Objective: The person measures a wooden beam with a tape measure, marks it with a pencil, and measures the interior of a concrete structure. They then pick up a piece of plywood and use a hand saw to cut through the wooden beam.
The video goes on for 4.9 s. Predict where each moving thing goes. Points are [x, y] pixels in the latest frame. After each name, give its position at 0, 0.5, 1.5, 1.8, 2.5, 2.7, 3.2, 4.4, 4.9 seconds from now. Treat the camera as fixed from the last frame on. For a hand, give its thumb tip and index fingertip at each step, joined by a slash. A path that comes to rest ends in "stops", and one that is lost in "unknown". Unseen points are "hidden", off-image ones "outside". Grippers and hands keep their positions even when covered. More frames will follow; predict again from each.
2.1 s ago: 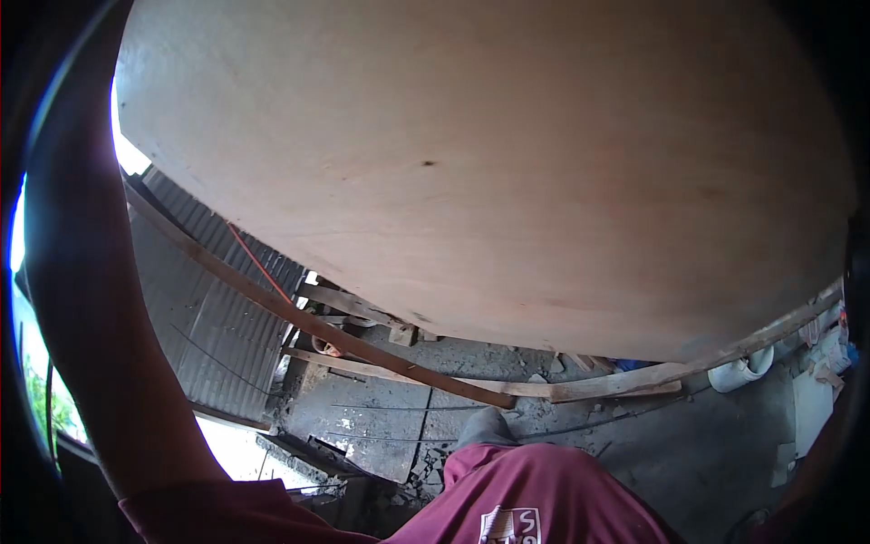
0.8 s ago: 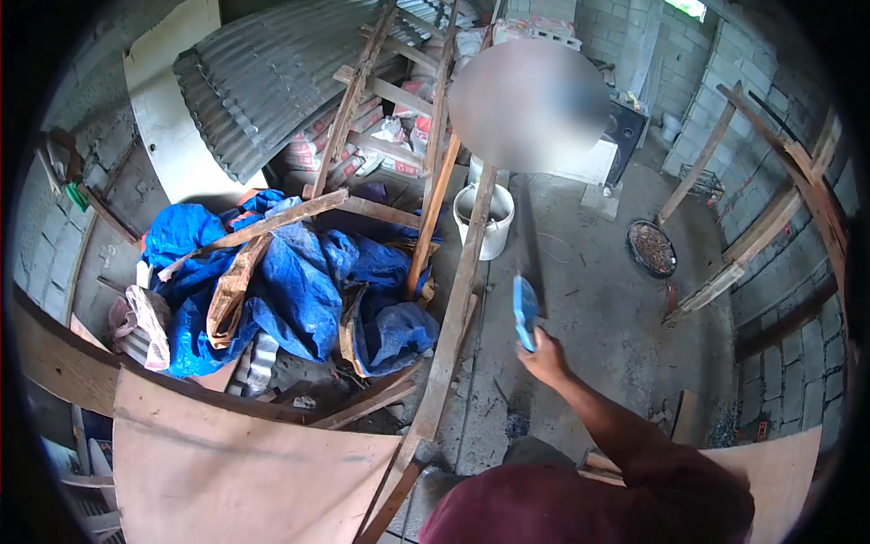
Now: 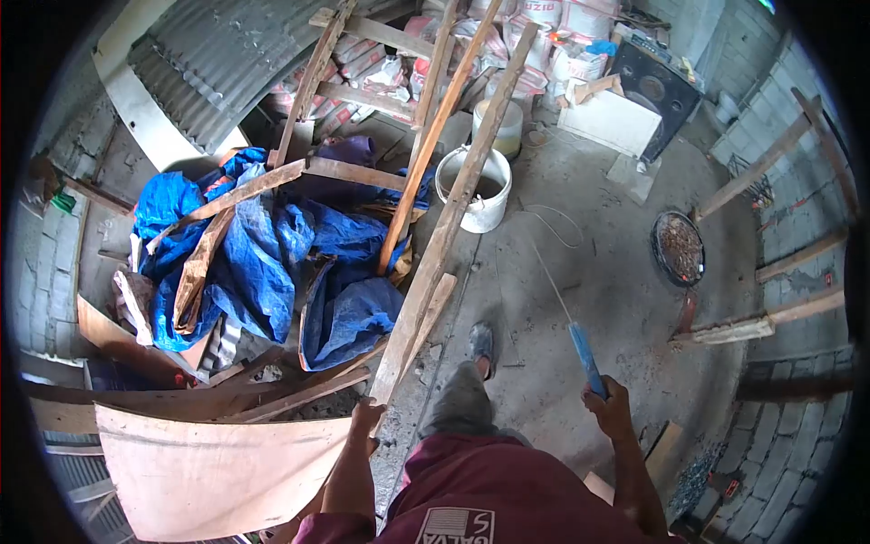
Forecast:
hand saw with blue handle: [571, 322] [506, 195] [495, 176] [473, 195] [463, 199] [452, 195] [456, 200] [452, 212] [444, 210]
weathered grey-brown wooden beam: [438, 252] [438, 252] [438, 252] [438, 252] [438, 252] [438, 252] [438, 252] [470, 248] [459, 236]
left hand: [389, 407]/[375, 400] [426, 333]/[416, 333] [451, 300]/[421, 289] [436, 270]/[414, 254] [467, 286]/[445, 276] [483, 327]/[467, 329] [429, 288]/[403, 272] [438, 284]/[420, 280] [433, 225]/[435, 244]
right hand: [589, 392]/[591, 393] [551, 223]/[558, 225] [534, 174]/[534, 175] [509, 193]/[508, 192] [497, 197]/[501, 200] [484, 192]/[487, 194] [485, 198]/[487, 198] [484, 211]/[484, 206] [473, 211]/[472, 205]

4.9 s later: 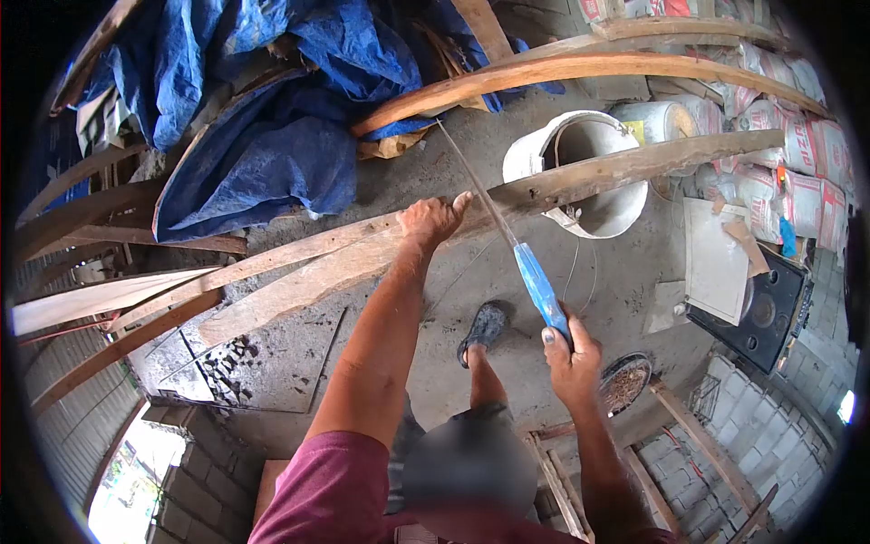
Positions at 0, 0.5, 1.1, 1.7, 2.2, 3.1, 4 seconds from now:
hand saw with blue handle: [514, 242] [527, 274] [490, 212] [496, 210] [486, 188] [519, 267] [525, 244]
weathered grey-brown wooden beam: [489, 207] [484, 210] [459, 225] [459, 225] [462, 208] [467, 217] [519, 198]
left hand: [472, 196]/[447, 209] [475, 197]/[445, 211] [357, 278]/[323, 242] [303, 414]/[286, 408] [352, 249]/[331, 243] [359, 252]/[338, 261] [349, 280]/[335, 241]
right hand: [548, 332]/[558, 307] [563, 367]/[571, 337] [528, 289]/[539, 268] [541, 277]/[547, 274] [526, 264]/[537, 251] [560, 378]/[573, 342] [540, 322]/[559, 291]

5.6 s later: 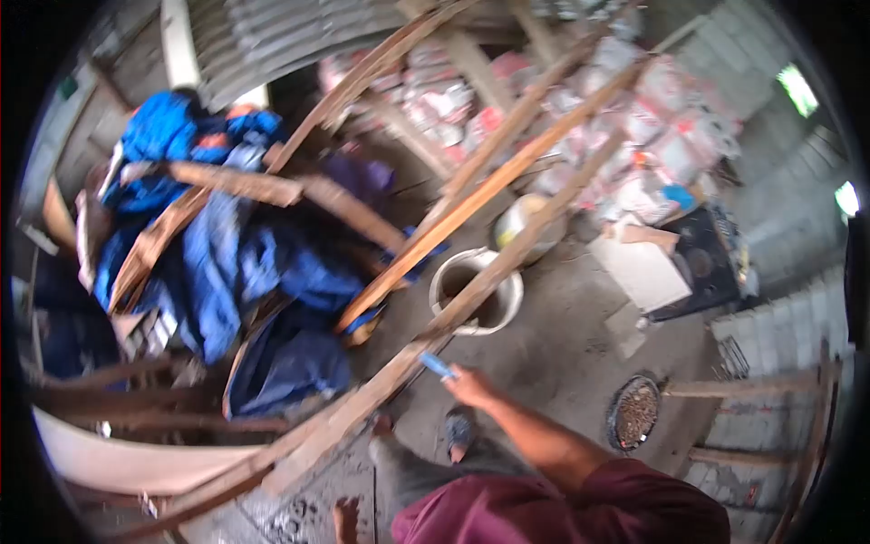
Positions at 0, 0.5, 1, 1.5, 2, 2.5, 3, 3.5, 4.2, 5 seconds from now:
hand saw with blue handle: [426, 358] [427, 355] [428, 352] [424, 350] [422, 328] [590, 270] [619, 269] [612, 289] [606, 204] [621, 172]
weathered grey-brown wooden beam: [421, 348] [421, 348] [421, 348] [421, 348] [421, 348] [467, 299] [480, 292] [515, 273] [506, 240] [556, 255]
left hand: [355, 499]/[349, 492] [359, 493]/[356, 485] [356, 481]/[349, 477] [384, 498]/[373, 494] [382, 402]/[367, 395] [494, 288]/[476, 253] [533, 250]/[516, 221] [539, 232]/[524, 242] [562, 168]/[541, 177] [497, 272]/[484, 279]
right hand: [445, 379]/[452, 373] [444, 374]/[452, 366] [441, 370]/[450, 366] [450, 370]/[457, 367] [450, 346]/[462, 346] [621, 321]/[617, 334] [635, 287]/[638, 293] [627, 309]/[634, 315] [625, 227]/[619, 232] [608, 169]/[608, 171]

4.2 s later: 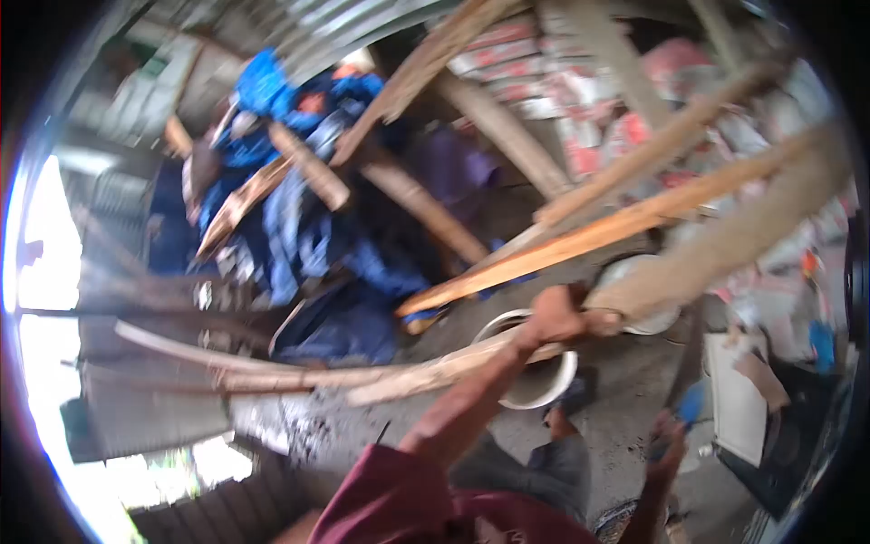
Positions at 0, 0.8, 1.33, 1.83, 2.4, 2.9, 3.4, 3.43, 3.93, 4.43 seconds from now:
hand saw with blue handle: [689, 374] [698, 396] [831, 178] [706, 315] [641, 409] [683, 413] [683, 421] [685, 423] [708, 438] [701, 503]
weathered grey-brown wooden beam: [564, 324] [623, 365] [555, 242] [596, 184] stops
orange-toned wooden beam: [618, 224] [618, 224] [618, 224] [618, 224] [618, 224] [556, 255] [674, 258] [679, 262] [693, 287] [691, 315]
left hand: [614, 321]/[592, 304] [474, 389]/[473, 379] [554, 239]/[518, 226] [447, 383]/[435, 360] [463, 327]/[453, 309] [519, 276]/[523, 260] [511, 315]/[520, 309] [515, 324]/[527, 320] [553, 352]/[539, 339] [489, 414]/[478, 393]
right hand: [681, 429]/[670, 428] [678, 380]/[688, 371] [805, 172]/[819, 143] [672, 393]/[680, 393] [618, 476]/[633, 466] [642, 484]/[649, 488] [645, 490]/[654, 492] [648, 490]/[657, 491] [666, 501]/[676, 500] outside

